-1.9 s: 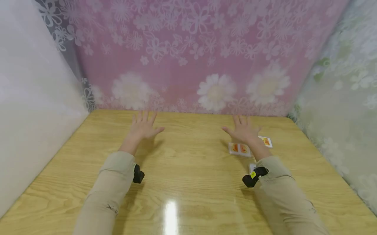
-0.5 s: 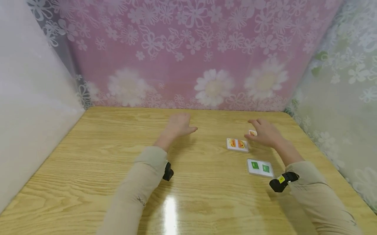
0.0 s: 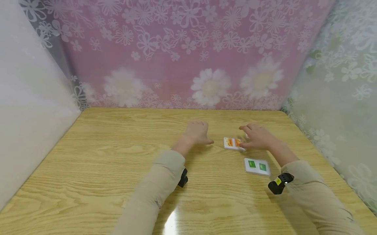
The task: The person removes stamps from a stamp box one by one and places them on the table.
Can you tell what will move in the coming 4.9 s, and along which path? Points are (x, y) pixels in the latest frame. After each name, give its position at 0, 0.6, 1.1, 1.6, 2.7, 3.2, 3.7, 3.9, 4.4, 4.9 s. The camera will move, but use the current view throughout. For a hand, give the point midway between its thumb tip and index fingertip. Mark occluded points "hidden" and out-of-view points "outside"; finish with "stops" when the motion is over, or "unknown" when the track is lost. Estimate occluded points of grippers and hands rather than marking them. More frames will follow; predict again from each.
left hand: (213, 136) (226, 141) (229, 146) stops
right hand: (243, 137) (240, 142) (240, 145) stops

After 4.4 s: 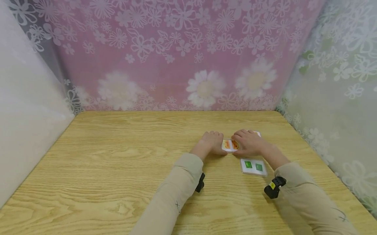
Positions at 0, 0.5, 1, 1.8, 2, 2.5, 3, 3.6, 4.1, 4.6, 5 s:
right hand: (236, 145) (236, 147) (235, 147) (235, 148) (235, 147) (234, 147) (234, 147) (236, 146) (241, 142) (243, 142) (243, 148)

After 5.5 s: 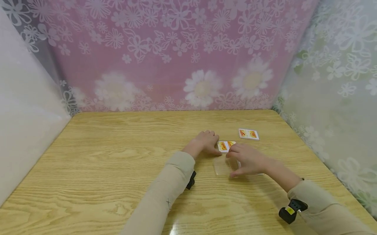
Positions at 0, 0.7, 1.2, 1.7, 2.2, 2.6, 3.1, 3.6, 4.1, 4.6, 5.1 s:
orange and yellow stamp: (232, 144) (232, 144) (232, 144) (232, 144) (232, 144) (232, 144) (233, 145) (232, 144) (233, 143) (233, 137) (228, 135)
right hand: (232, 167) (228, 168) (235, 148) (240, 141) (235, 143) (236, 143) (236, 144) (236, 142) (239, 140) (240, 135) (236, 132)

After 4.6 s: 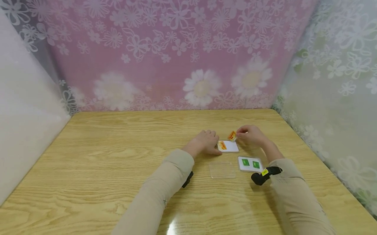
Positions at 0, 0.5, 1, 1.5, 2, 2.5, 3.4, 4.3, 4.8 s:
orange and yellow stamp: (232, 136) (228, 134) (225, 136) stops
right hand: (240, 134) (236, 132) (232, 135) (232, 135) (231, 135) (230, 133) (225, 143) stops

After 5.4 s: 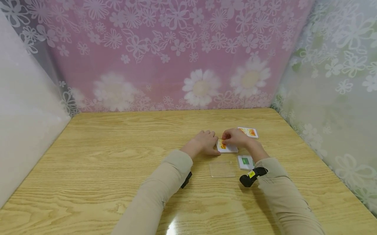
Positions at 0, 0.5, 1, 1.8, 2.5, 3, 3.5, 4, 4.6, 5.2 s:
orange and yellow stamp: (222, 144) (224, 140) (227, 137) (226, 128) (217, 131) (217, 133) stops
right hand: (227, 141) (230, 139) (234, 135) (233, 126) (223, 130) (222, 132) (221, 134) (221, 133) (225, 130) (227, 134)

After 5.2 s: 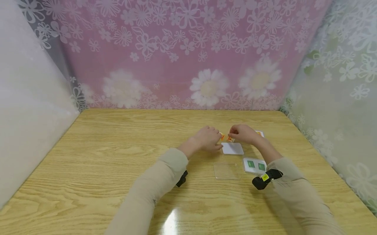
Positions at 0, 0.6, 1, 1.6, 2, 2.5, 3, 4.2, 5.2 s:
clear plastic lid: (226, 171) (226, 171) (226, 171) (226, 171) (226, 171) (226, 171) (227, 170) (226, 166) (230, 160)
left hand: (224, 143) (219, 142) (220, 146) (221, 160) (222, 169) (223, 174) (222, 172) (223, 168) (226, 161)
right hand: (233, 136) (233, 141) (237, 146) (238, 157) (234, 166) (234, 170) (234, 172) (233, 165) (238, 158)

